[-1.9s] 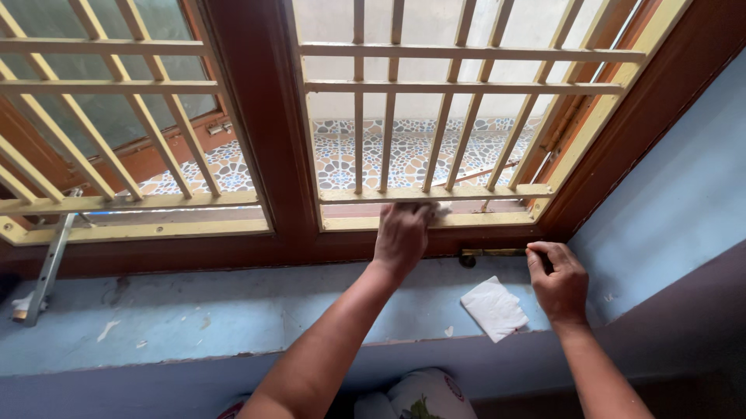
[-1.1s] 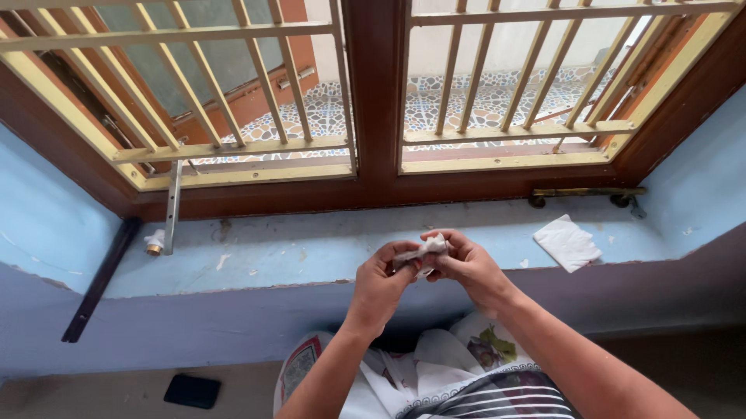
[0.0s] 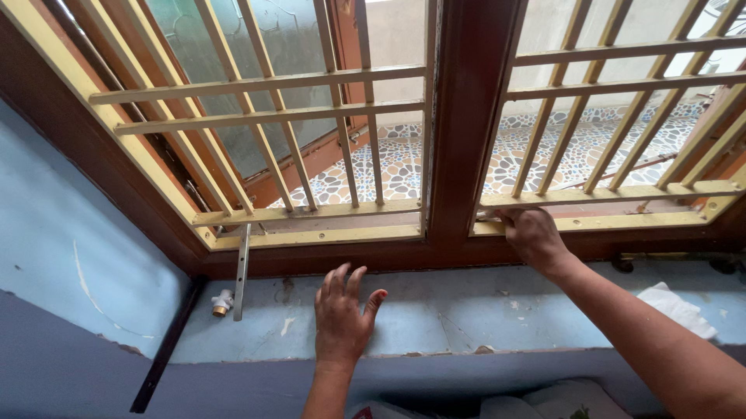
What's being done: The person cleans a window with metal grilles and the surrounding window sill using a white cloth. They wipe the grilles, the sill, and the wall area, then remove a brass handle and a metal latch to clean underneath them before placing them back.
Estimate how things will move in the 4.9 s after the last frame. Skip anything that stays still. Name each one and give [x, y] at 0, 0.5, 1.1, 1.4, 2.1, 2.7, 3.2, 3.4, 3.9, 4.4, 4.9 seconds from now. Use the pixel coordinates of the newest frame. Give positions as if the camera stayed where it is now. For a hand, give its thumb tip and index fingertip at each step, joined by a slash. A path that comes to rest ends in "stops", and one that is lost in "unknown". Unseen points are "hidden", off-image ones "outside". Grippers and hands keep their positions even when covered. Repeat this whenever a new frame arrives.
crumpled white cloth: [491, 215] [411, 197] [404, 201] [401, 203] hidden hidden hidden hidden [461, 257] [359, 283] [368, 220]
left hand: [387, 295]/[363, 269] [378, 286]/[353, 272] [381, 286]/[355, 278] [382, 288]/[356, 278] [382, 288]/[356, 278] [382, 288]/[356, 279] [376, 286]/[352, 277] [377, 285]/[352, 276] [383, 292]/[369, 282] [364, 280]/[347, 267] [359, 219]/[345, 225]
right hand: [502, 221]/[498, 222] [435, 194]/[422, 189] [432, 193]/[415, 200] [432, 184]/[413, 188] [439, 157]/[431, 160] [433, 161]/[427, 166] [448, 165]/[445, 169] [476, 202]/[478, 201] [481, 268]/[475, 260] [416, 320]/[413, 291] [441, 295]/[439, 287]

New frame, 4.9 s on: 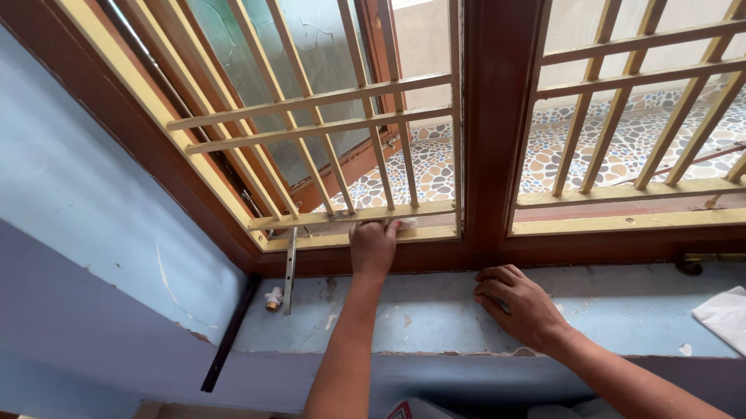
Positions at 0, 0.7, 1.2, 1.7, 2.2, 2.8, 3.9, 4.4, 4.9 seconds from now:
crumpled white cloth: [406, 223] [401, 224] [398, 225] [395, 242] [392, 265] [405, 307] [328, 238] [324, 233] [319, 229]
perforated metal window latch bar: [290, 270] [290, 270] [290, 270] [290, 270] [290, 270] [290, 270] [290, 270] [290, 270] [275, 271]
left hand: [397, 223]/[384, 229] [380, 198]/[380, 193] [386, 209]/[387, 208] [366, 221]/[361, 212] [387, 272]/[384, 253] [410, 317]/[399, 286] [361, 287]/[331, 262] stops
right hand: [480, 299]/[478, 292] [481, 294]/[481, 288] [482, 294]/[482, 289] [484, 295]/[484, 289] [484, 294]/[483, 287] [421, 324]/[418, 301] [339, 252]/[325, 234] [312, 225]/[308, 217] [322, 218]/[326, 219]

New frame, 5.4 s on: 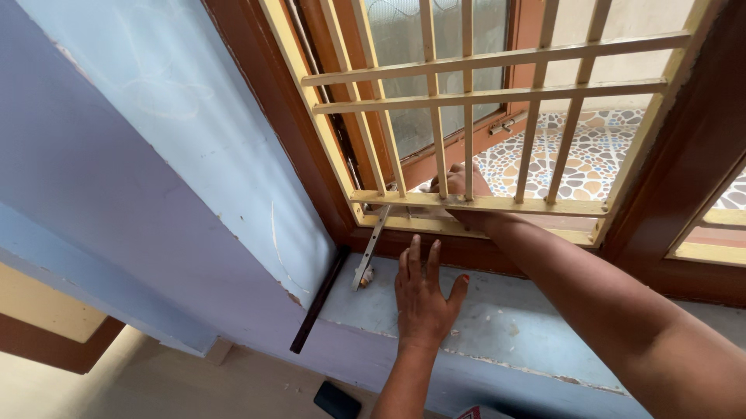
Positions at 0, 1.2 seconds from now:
right hand: [436, 200]/[438, 200] [478, 204]/[472, 196]

